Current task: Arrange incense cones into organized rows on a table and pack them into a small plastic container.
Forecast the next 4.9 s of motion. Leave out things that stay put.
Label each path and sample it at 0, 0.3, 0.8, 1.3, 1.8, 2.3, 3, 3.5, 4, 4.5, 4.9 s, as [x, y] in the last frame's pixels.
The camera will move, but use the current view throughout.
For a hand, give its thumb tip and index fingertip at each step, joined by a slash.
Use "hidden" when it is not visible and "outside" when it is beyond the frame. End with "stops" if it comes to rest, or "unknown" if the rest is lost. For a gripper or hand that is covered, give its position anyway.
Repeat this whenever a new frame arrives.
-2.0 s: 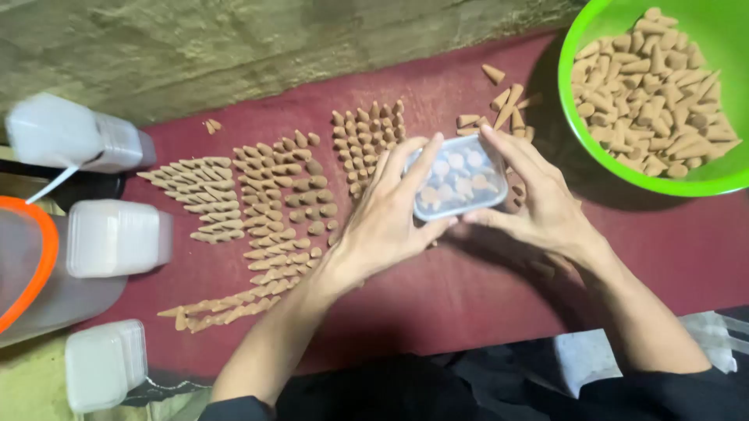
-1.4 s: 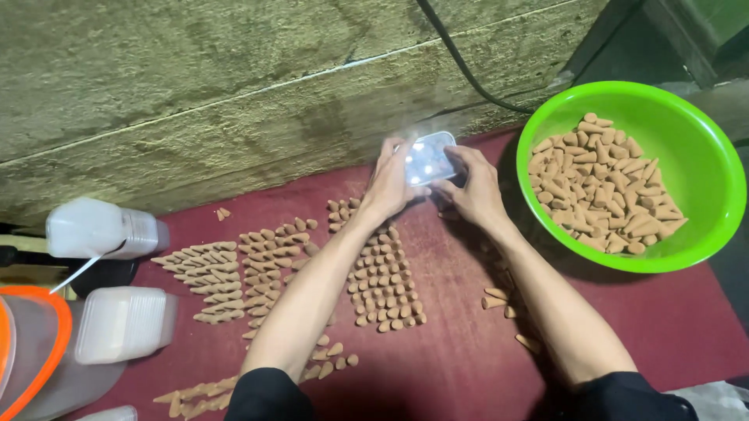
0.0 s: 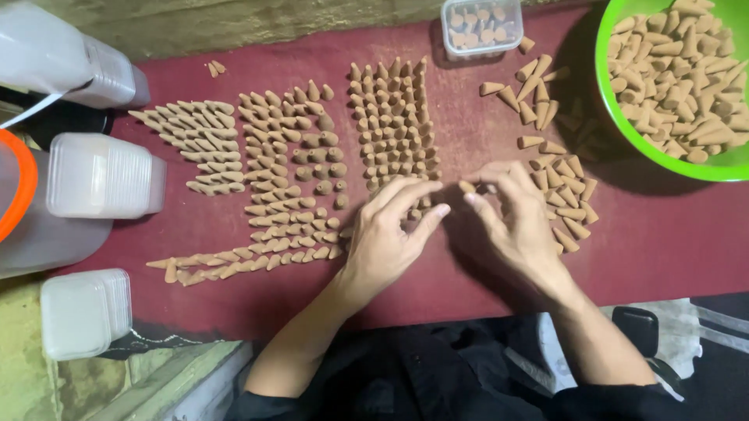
tan incense cone: [467, 187] [406, 247] [453, 169] [442, 60] [451, 68] [447, 66] [440, 64] stops
tan incense cone: [491, 88] [491, 88] [491, 88] [491, 88] [491, 88] [491, 88] hidden hidden [518, 93] [490, 65] [446, 73]
left hand: [449, 207]/[444, 183] [407, 251]/[404, 245] [454, 217]/[448, 172] [439, 111]/[431, 41] [447, 126]/[463, 36] [431, 114]/[436, 63] [490, 114]/[500, 88] [511, 122]/[514, 97] [505, 113]/[517, 96] [484, 75]/[489, 66] [433, 96]/[442, 73]
right hand: [466, 197]/[465, 178] [406, 259]/[405, 242] [444, 179]/[452, 161] [436, 73]/[441, 55] [447, 78]/[451, 63] [433, 74]/[436, 60] [537, 87]/[538, 70] [528, 108]/[531, 93] [527, 96]/[530, 79] [487, 74]/[493, 58] [446, 79]/[448, 69]

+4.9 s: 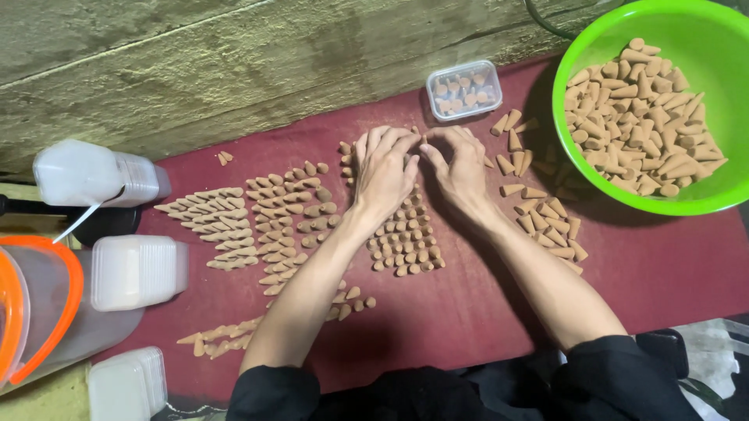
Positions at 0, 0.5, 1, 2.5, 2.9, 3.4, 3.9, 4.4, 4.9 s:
tan incense cone: [488, 161] [488, 161] hidden hidden hidden [476, 147] [452, 161] [431, 217] [378, 282]
left hand: [414, 160]/[418, 141] [414, 163]/[411, 147] [417, 158]/[410, 140] [424, 181]/[414, 159] [431, 177]/[425, 148] [467, 169]/[467, 148] [445, 187]/[447, 165] [419, 240]/[429, 218] [375, 313]/[378, 283]
right hand: [422, 146]/[423, 138] [418, 150]/[420, 142] [429, 154]/[433, 140] [425, 158]/[424, 150] [438, 163]/[441, 145] [478, 152]/[482, 145] [451, 164]/[452, 149] [429, 225]/[431, 206] [380, 286]/[380, 279]

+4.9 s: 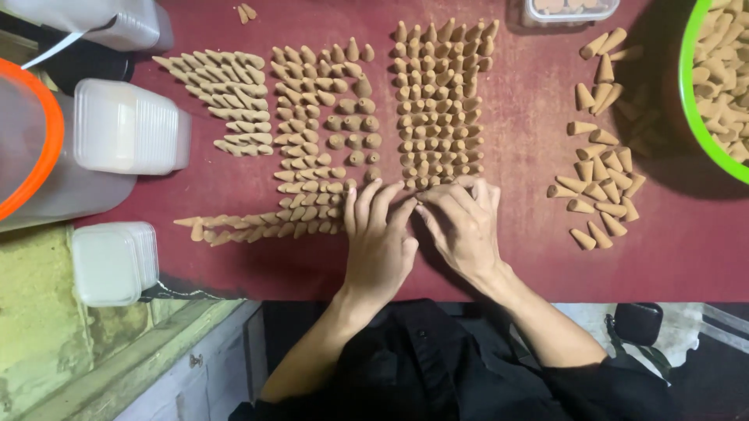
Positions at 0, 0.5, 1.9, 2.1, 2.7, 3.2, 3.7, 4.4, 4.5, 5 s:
tan incense cone: [579, 206] [579, 206] [579, 206] [579, 206] [592, 205] [543, 230] [423, 211] [410, 194] [411, 194] hidden
left hand: [403, 235]/[413, 203] [404, 231]/[412, 198] [490, 222]/[507, 197] [559, 231]/[566, 209] [579, 209]/[589, 197] [542, 234]/[546, 219] [420, 230]/[418, 209] [404, 214]/[405, 196] [404, 215]/[405, 197] [464, 221]/[481, 197]
right hand: [417, 207]/[420, 199] [419, 199]/[419, 196] [532, 207]/[550, 198] [591, 214]/[612, 209] [596, 213]/[606, 210] [535, 238]/[552, 226] [421, 215]/[423, 204] [411, 199]/[419, 194] [412, 199]/[421, 195] [511, 196]/[528, 184]

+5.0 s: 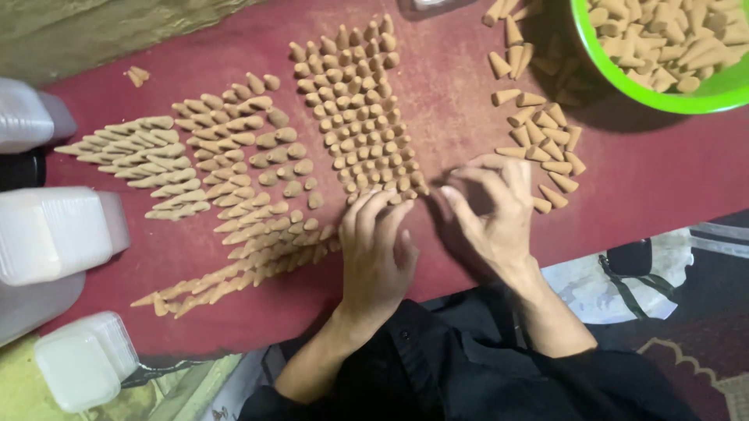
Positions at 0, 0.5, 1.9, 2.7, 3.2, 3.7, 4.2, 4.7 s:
tan incense cone: hidden hidden [560, 112] [402, 69] [395, 74] hidden hidden hidden
tan incense cone: [499, 64] [499, 64] [499, 64] [499, 64] [499, 64] [494, 67] [489, 69] [437, 82]
left hand: [401, 230]/[411, 202] [539, 141]/[545, 116] [550, 118]/[560, 98] [406, 106]/[398, 69] [400, 108]/[387, 79] [422, 93]/[422, 67] [438, 106]/[441, 77] [417, 113]/[418, 92]
right hand: [444, 191]/[455, 174] [568, 129]/[580, 116] [548, 128]/[569, 112] [401, 79]/[404, 57] [394, 81]/[395, 65] [461, 79]/[474, 56] [485, 83]/[498, 67] [435, 91]/[438, 77]

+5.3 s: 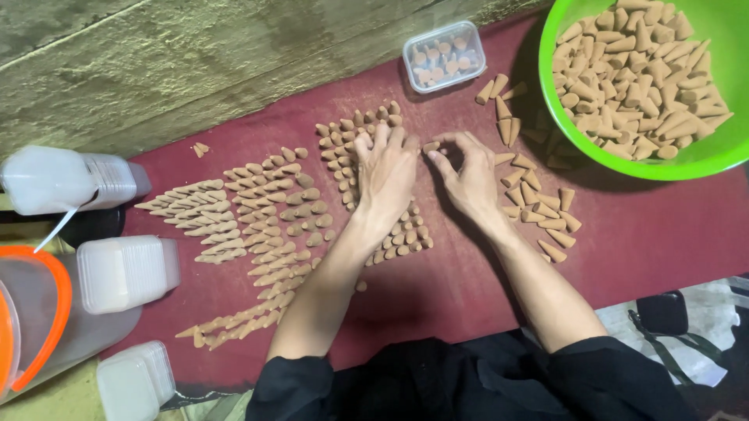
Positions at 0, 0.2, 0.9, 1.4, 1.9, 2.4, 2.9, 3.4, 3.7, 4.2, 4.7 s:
tan incense cone: [431, 147] [422, 150] [415, 153] [410, 153] hidden hidden hidden hidden hidden hidden hidden
tan incense cone: [503, 158] [503, 158] [503, 158] [503, 158] [503, 158] [481, 159] [456, 161] [392, 171] [388, 177] [397, 176] [415, 182]
tan incense cone: hidden [525, 161] [525, 161] [525, 161] [525, 161] [520, 160] [513, 158] [429, 168] [411, 164] [408, 164] hidden
left hand: [414, 156]/[413, 151] [412, 155]/[408, 146] [405, 152]/[405, 141] [400, 154]/[399, 137] [420, 151]/[419, 137] [504, 171]/[501, 160] [462, 171]/[464, 158] [397, 179]/[393, 166] [391, 184]/[386, 172] [399, 185]/[396, 173] [416, 188]/[414, 175]
right hand: [429, 154]/[431, 140] [423, 159]/[425, 147] [414, 162]/[415, 149] [410, 164]/[413, 151] [436, 163]/[438, 147] [528, 166]/[529, 153] [503, 168]/[518, 154] [423, 177]/[428, 163] [412, 176]/[417, 160] [407, 176]/[417, 159] [414, 197]/[418, 180]

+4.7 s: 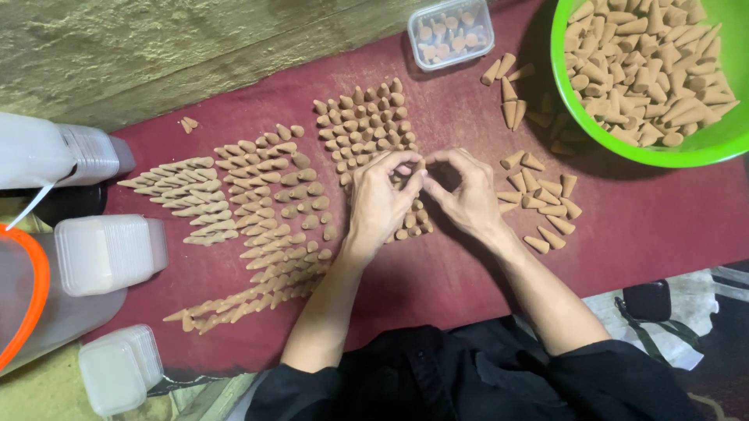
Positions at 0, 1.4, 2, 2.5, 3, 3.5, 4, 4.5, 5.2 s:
tan incense cone: [511, 159] [511, 159] [518, 157] [467, 175] [426, 175] [422, 173] hidden hidden hidden
tan incense cone: hidden hidden hidden hidden hidden hidden [519, 182] [520, 172] [437, 183]
left hand: [422, 172]/[420, 158] [440, 174]/[439, 162] [517, 163]/[512, 153] [463, 187]/[465, 170] [429, 197]/[420, 172] [426, 191]/[414, 170] [505, 200]/[513, 176] [506, 186]/[517, 174] [439, 210]/[428, 185]
right hand: [418, 181]/[423, 163] [440, 167]/[446, 150] [529, 169]/[534, 159] [470, 181]/[473, 168] [426, 178]/[427, 168] [426, 177]/[429, 165] [516, 192]/[530, 181] [518, 188]/[526, 182] [434, 189]/[438, 175]

